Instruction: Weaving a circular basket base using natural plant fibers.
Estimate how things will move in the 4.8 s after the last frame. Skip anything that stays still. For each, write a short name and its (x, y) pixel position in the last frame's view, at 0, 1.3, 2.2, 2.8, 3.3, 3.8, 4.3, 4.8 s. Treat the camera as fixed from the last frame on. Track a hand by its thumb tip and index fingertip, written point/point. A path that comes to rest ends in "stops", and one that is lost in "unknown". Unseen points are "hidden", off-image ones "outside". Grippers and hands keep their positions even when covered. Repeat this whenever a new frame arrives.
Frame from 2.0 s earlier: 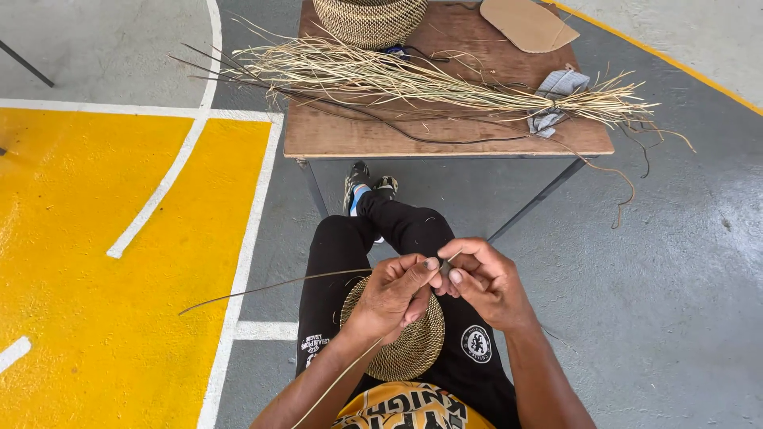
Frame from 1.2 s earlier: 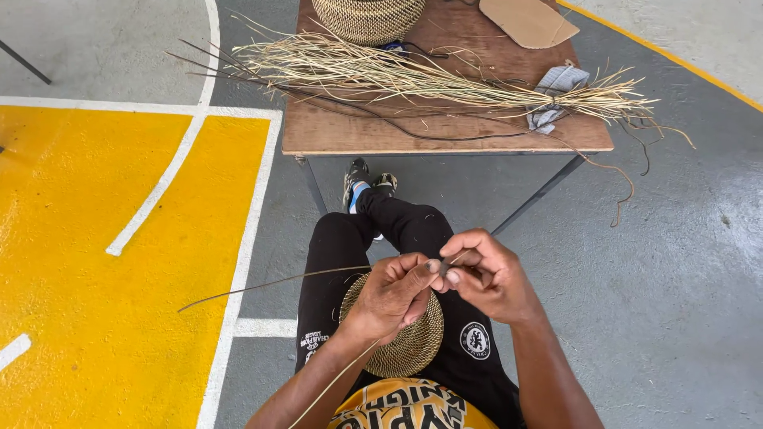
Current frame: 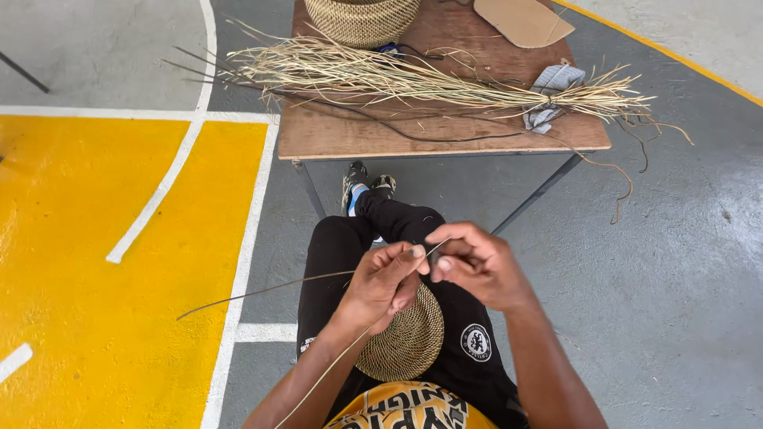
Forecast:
wooden-handled knife: (451, 262) (455, 257) (436, 245) (438, 243) (441, 239) (437, 177) (431, 147) (426, 122)
pale fiber weaving strand: (361, 336) (373, 337) (349, 363) (353, 362) (343, 360) (315, 322) (316, 321) (313, 313)
left hand: (412, 252)/(422, 271) (417, 267)/(421, 290) (417, 256)/(418, 267) (417, 261)/(418, 272) (408, 256)/(412, 277) (357, 238)/(363, 255) (367, 229)/(373, 248) (369, 218)/(372, 235)
right hand: (439, 264)/(435, 240) (450, 259)/(449, 246) (435, 247)/(433, 236) (438, 242)/(439, 236) (440, 240)/(436, 232) (443, 178)/(437, 175) (407, 125)/(407, 110) (439, 130)/(441, 126)

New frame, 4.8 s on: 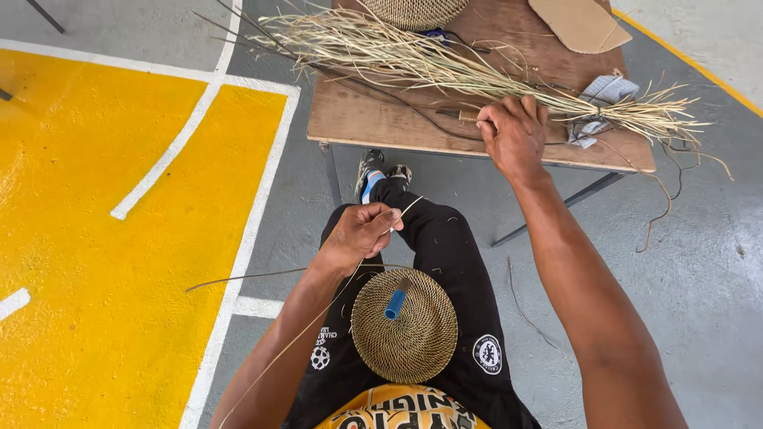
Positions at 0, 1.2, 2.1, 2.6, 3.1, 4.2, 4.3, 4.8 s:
wooden-handled knife: (467, 116) (486, 117) stops
awl with blue and wood handle: (398, 299) (398, 299) (398, 299) (398, 299) (413, 356) (542, 338) (559, 363) outside
pale fiber weaving strand: (330, 305) (493, 226) (494, 221) (488, 196) (492, 218) (453, 294) (461, 310) (484, 359)
left hand: (397, 212)/(397, 229) (406, 265)/(405, 263) (406, 275)/(401, 274) (407, 275)/(401, 277) (400, 271)/(409, 266) (399, 273)/(404, 270) (402, 274)/(400, 265) (401, 275)/(399, 273)
right hand: (478, 124)/(481, 121) (418, 284)/(412, 289) (429, 263)/(428, 261) (425, 267)/(423, 264) (400, 330)/(413, 314) (507, 304)/(506, 298) (522, 323)/(519, 320) outside/(602, 415)

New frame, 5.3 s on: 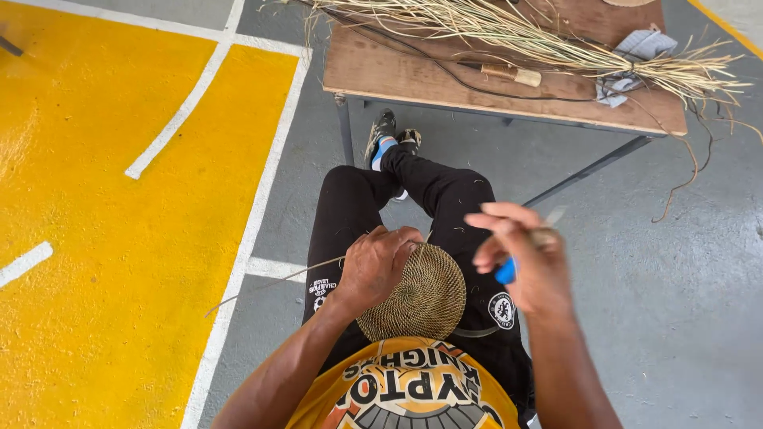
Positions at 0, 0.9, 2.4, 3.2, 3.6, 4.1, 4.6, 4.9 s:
awl with blue and wood handle: (522, 256) (458, 233) hidden hidden hidden hidden hidden hidden
pale fiber weaving strand: (479, 332) (454, 290) (446, 177) (426, 240) (397, 273) (429, 230) (413, 272) (412, 286)
right hand: (507, 225)/(496, 214) (431, 232)/(428, 232) (421, 255)/(427, 245) (407, 294)/(416, 262) (445, 239)/(449, 233) (429, 216)/(430, 201) (409, 300)/(396, 295) (407, 347)/(395, 335)

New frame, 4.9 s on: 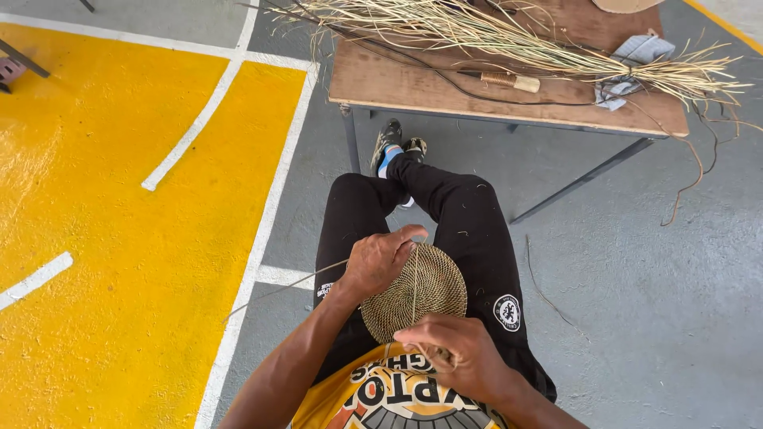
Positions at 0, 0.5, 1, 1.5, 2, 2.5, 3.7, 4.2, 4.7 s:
awl with blue and wood handle: hidden (604, 308) (510, 238) (510, 223) (479, 227) (470, 229) (441, 231) hidden hidden
pale fiber weaving strand: (415, 286) (491, 267) (490, 270) (485, 264) (480, 265) (470, 264) (444, 196) (426, 175) (414, 216)
right hand: (411, 347)/(397, 334) (573, 271)/(570, 262) (485, 211)/(484, 201) (476, 207)/(475, 196) (446, 215)/(449, 208) (440, 223)/(441, 214) (431, 237)/(428, 231) (415, 253)/(419, 242) (402, 298)/(396, 298)

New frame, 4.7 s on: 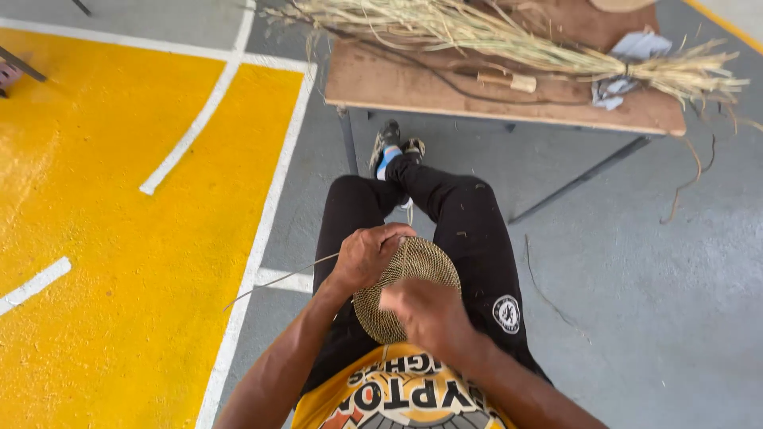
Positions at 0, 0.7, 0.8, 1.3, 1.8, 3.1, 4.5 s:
round woven basket base: (407, 285) (403, 298) (404, 295) (404, 298) (405, 296) (409, 301) (411, 299)
awl with blue and wood handle: hidden (479, 241) (464, 242) (464, 241) (457, 243) (463, 268) (466, 268)
pale fiber weaving strand: (409, 220) (422, 281) (427, 280) (469, 273) (458, 267) (478, 245) (477, 243)
left hand: (400, 236)/(411, 229) (413, 246)/(420, 235) (415, 250)/(421, 244) (409, 248)/(417, 232) (410, 247)/(416, 231) (413, 255)/(388, 240) (411, 254)/(391, 252)
right hand: (398, 303)/(391, 303) (453, 222)/(446, 208) (438, 230)/(434, 214) (435, 237)/(434, 230) (429, 242)/(425, 241) (435, 261)/(446, 260) (437, 261)/(446, 261)

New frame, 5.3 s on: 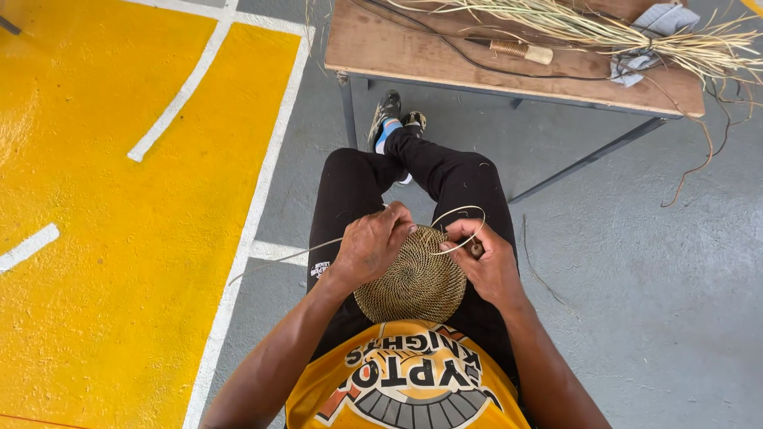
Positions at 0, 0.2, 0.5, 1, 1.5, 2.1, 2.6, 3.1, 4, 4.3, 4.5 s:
awl with blue and wood handle: (476, 249) (461, 258) (462, 257) hidden hidden hidden hidden hidden (473, 212) (463, 220) (464, 218)
pale fiber weaving strand: (480, 214) (486, 216) (486, 196) (468, 171) (445, 177) (431, 182) (430, 213) (419, 260) (475, 240) stops
left hand: (412, 224)/(403, 223) (417, 225)/(417, 221) (423, 228)/(417, 228) (424, 229)/(419, 223) (416, 230)/(432, 218) (412, 229)/(425, 217) (408, 224)/(422, 214) (414, 222)/(427, 215) (412, 228)/(407, 221) stops
right hand: (444, 247)/(448, 233) (433, 251)/(447, 236) (442, 238)/(444, 236) (437, 216)/(443, 215) (435, 236)/(439, 230) (433, 237)/(432, 228) (420, 261)/(427, 225) (388, 327)/(379, 314) (442, 204)/(441, 195) (434, 216)/(432, 209) (434, 217)/(431, 212)

